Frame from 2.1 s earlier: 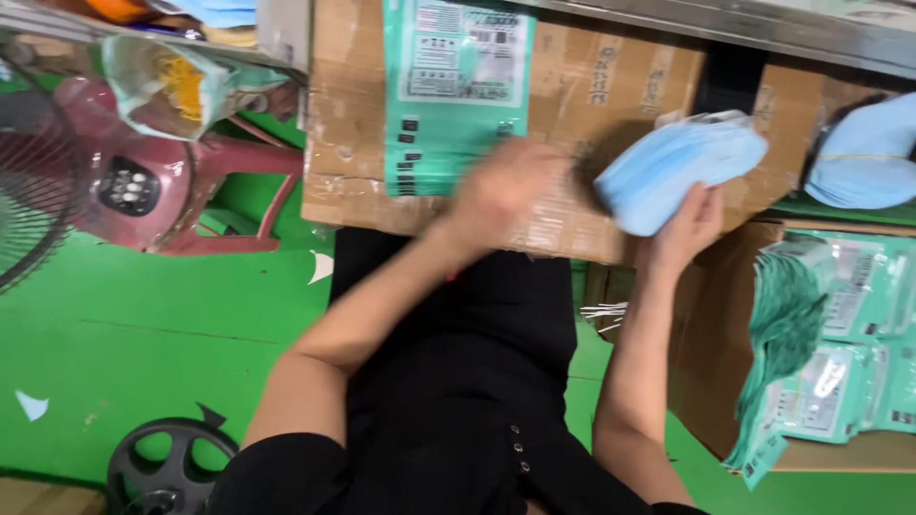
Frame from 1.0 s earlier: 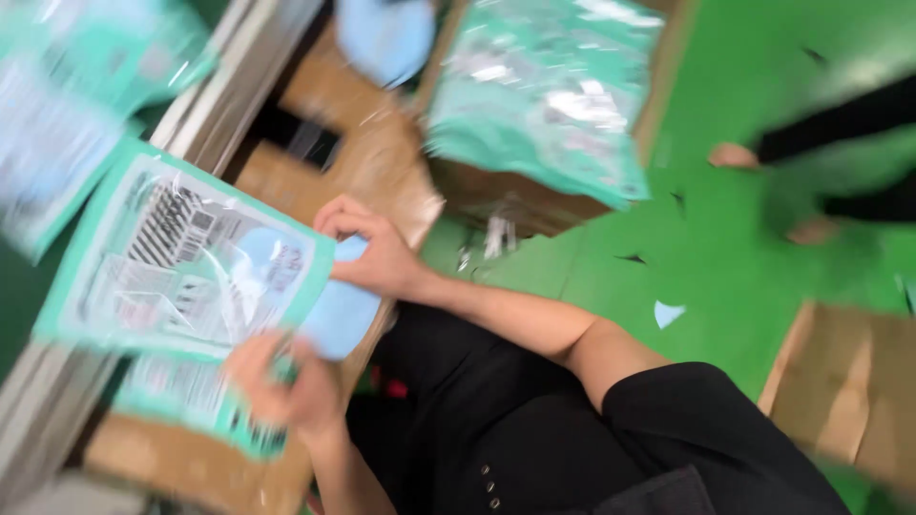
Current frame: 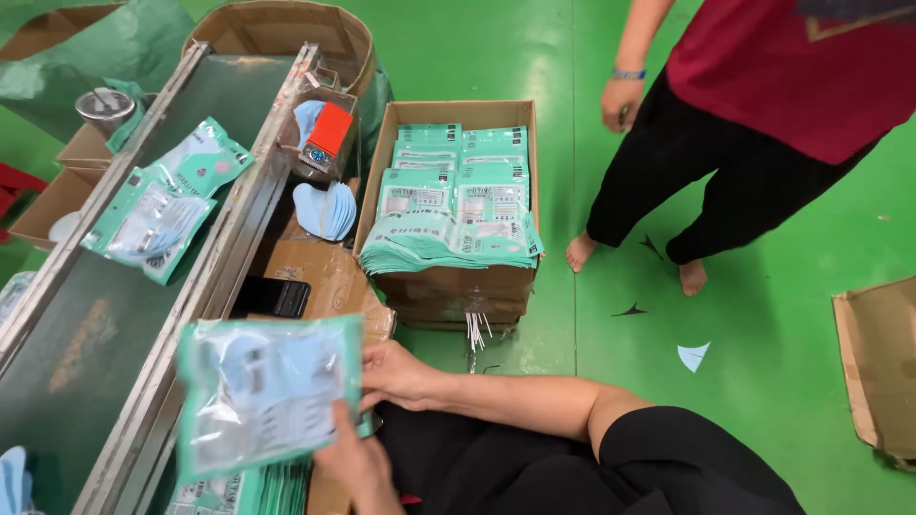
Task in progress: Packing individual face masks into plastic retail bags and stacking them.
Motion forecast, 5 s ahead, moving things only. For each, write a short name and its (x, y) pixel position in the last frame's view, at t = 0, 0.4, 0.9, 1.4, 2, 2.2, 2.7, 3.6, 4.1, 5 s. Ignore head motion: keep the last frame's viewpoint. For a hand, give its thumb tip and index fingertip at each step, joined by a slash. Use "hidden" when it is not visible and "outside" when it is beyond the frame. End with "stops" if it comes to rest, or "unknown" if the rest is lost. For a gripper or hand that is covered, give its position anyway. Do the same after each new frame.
stack of light blue face masks: (279, 379) (295, 408) (347, 422) (377, 408) (360, 406) (379, 429) (403, 443) (365, 420) hidden hidden
teal plastic retail bag: (269, 393) (288, 406) (328, 414) (364, 405) (346, 399) (367, 422) (390, 436) (347, 411) hidden hidden
left hand: (338, 404)/(326, 395) (365, 438)/(360, 426) (280, 469)/(272, 468) (300, 455)/(291, 450) (301, 420)/(291, 412) (336, 427)/(333, 418) (382, 422)/(380, 417) (293, 445)/(274, 437) outside outside
right hand: (341, 383)/(328, 383) (342, 387)/(330, 359) (360, 350)/(349, 311) (356, 329)/(356, 327) (365, 353)/(358, 347) (390, 383)/(385, 369) (402, 418)/(398, 401) (393, 394)/(372, 385) (236, 408)/(217, 405) (218, 472)/(203, 455)

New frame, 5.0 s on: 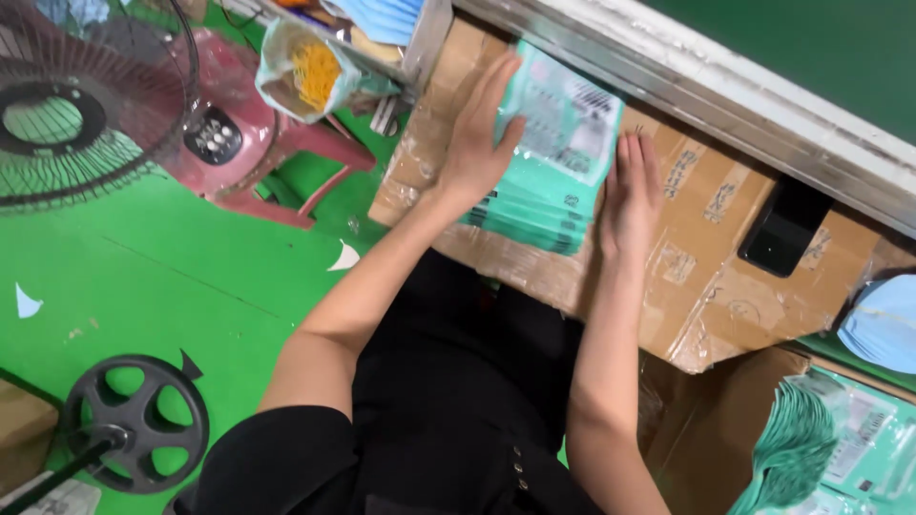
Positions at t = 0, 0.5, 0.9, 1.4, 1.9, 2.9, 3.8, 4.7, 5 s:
stack of light blue face masks: outside outside (745, 87) (791, 304) (776, 322) (717, 358) outside outside outside
teal plastic retail bag: (561, 117) (561, 117) (561, 117) (561, 117) (561, 117) (589, 132) hidden hidden outside
right hand: (632, 158)/(645, 135) (642, 168)/(639, 145) (660, 172)/(669, 151) (685, 292)/(770, 278) (653, 299)/(774, 288) (693, 345)/(690, 333) outside outside outside

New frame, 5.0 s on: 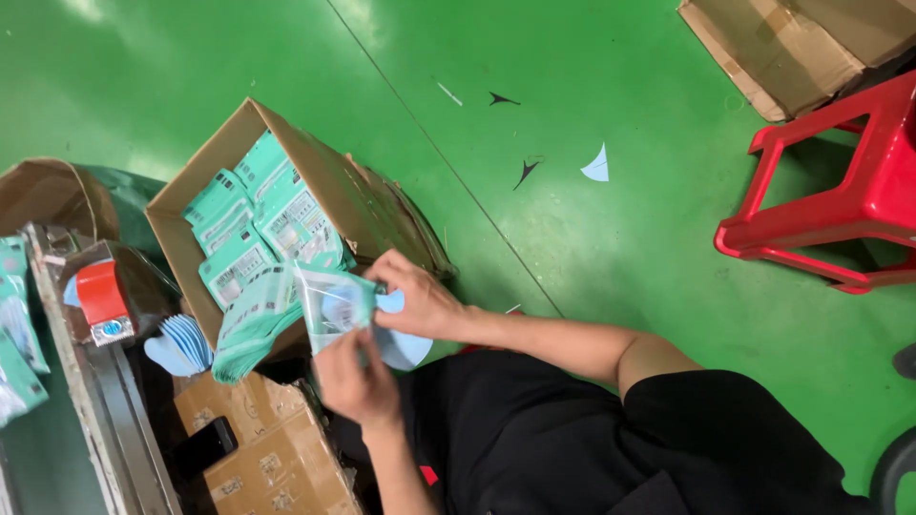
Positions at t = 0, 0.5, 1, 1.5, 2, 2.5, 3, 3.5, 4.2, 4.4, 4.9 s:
stack of light blue face masks: (384, 326) (376, 366) (317, 396) (333, 468) outside outside outside hidden hidden hidden hidden
teal plastic retail bag: (332, 308) (282, 365) (290, 401) (327, 465) outside outside outside outside hidden hidden hidden
stack of light blue face masks: hidden hidden hidden hidden hidden hidden hidden outside (329, 481) (340, 483) (301, 442)
left hand: (349, 332)/(343, 333) (334, 392)/(317, 373) (350, 416)/(331, 415) outside outside outside outside outside (371, 465)/outside (376, 469)/outside outside
right hand: (376, 313)/(375, 291) (351, 347)/(346, 301) (381, 382)/(368, 378) (367, 427)/(350, 409) outside outside outside outside (353, 494)/(280, 475) (363, 500)/(289, 475) (298, 434)/(283, 428)

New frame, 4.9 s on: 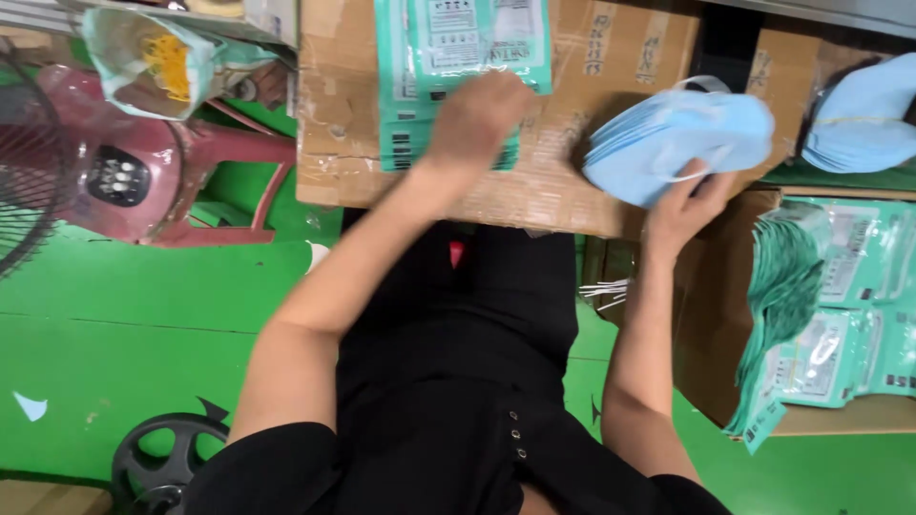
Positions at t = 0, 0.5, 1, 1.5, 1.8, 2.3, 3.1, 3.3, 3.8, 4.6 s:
stack of light blue face masks: (680, 143) (550, 70) (656, 47) (609, 51) (627, 80) (589, 90) (578, 95) (569, 88) (559, 96) (530, 163)
teal plastic retail bag: (479, 40) (479, 40) (445, 12) (467, 7) (439, 35) (441, 35) (441, 22) (465, 14) (489, 13) (545, 40)
left hand: (520, 112)/(527, 95) (504, 68)/(507, 62) (479, 60)/(486, 53) (508, 55)/(506, 50) (456, 29)/(468, 10) (449, 49)/(450, 45) (447, 71)/(454, 60) (455, 79)/(462, 70) (454, 78)/(470, 67) (511, 111)/(519, 99)
right hand: (697, 158)/(712, 138) (585, 57)/(576, 33) (685, 43)/(657, 21) (644, 52)/(617, 35) (658, 79)/(634, 59) (626, 87)/(604, 72) (620, 92)/(602, 77) (609, 87)/(595, 73) (604, 93)/(579, 85) (548, 136)/(575, 127)

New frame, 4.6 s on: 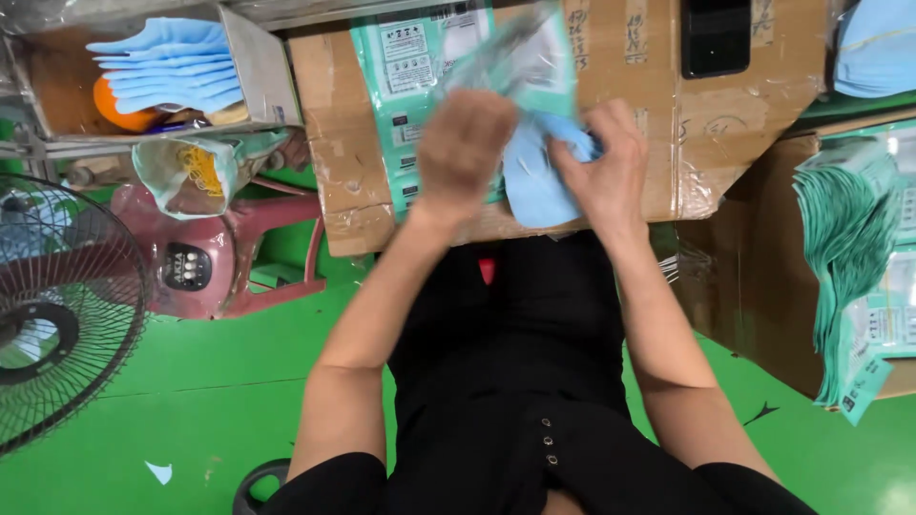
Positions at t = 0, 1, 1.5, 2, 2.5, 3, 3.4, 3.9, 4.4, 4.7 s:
stack of light blue face masks: (544, 169) (547, 80) (575, 183) (561, 208) (556, 199) outside hidden hidden hidden hidden
teal plastic retail bag: (512, 69) (566, 80) (589, 153) (571, 191) (558, 186) outside outside hidden hidden hidden
stack of light blue face masks: hidden hidden hidden hidden hidden hidden outside (646, 141) (635, 161) (682, 122)
left hand: (510, 129)/(513, 118) (602, 259)/(607, 242) (517, 147)/(518, 123) (501, 156)/(498, 160) (529, 176)/(526, 161) outside (568, 18)/outside (628, 191)/(614, 65) (604, 179)/(601, 121) (572, 157)/(586, 120)
right hand: (557, 139)/(582, 125) (598, 139)/(604, 118) (671, 126)/(674, 119) (639, 138)/(646, 138) (607, 158)/(597, 152) outside (641, 80)/outside (623, 163)/(703, 84) (618, 180)/(663, 125) (710, 130)/(734, 102)

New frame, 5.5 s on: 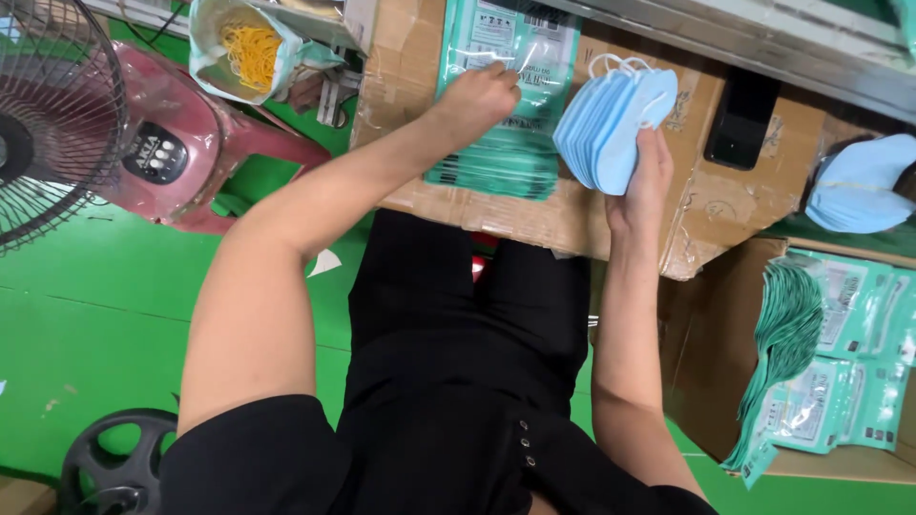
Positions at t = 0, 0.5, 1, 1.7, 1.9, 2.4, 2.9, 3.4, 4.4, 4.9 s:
stack of light blue face masks: (615, 126) (567, 132) (617, 170) (619, 125) (640, 104) (633, 148) (635, 230) (602, 244) hidden hidden
teal plastic retail bag: (512, 60) (542, 58) (660, 77) (622, 89) (642, 91) (681, 149) (728, 217) (622, 222) hidden hidden
teal plastic retail bag: hidden hidden (529, 58) (529, 58) (529, 58) (529, 58) (529, 58) (529, 58) (510, 72) (495, 99)
left hand: (501, 104)/(503, 101) (537, 115)/(549, 92) (594, 172)/(599, 165) (585, 174)/(578, 158) (602, 195)/(600, 177) (611, 249)/(622, 227) (598, 191)/(598, 171) (574, 203)/(571, 193) (444, 91)/(448, 62) (415, 130)/(416, 108)
right hand: (648, 125)/(631, 105) (597, 127)/(603, 113) (626, 157)/(645, 145) (616, 185)/(612, 167) (642, 182)/(635, 167) (654, 201)/(679, 195) (734, 215)/(742, 208) (669, 215)/(672, 213) (591, 64)/(589, 59) (568, 122)/(576, 115)

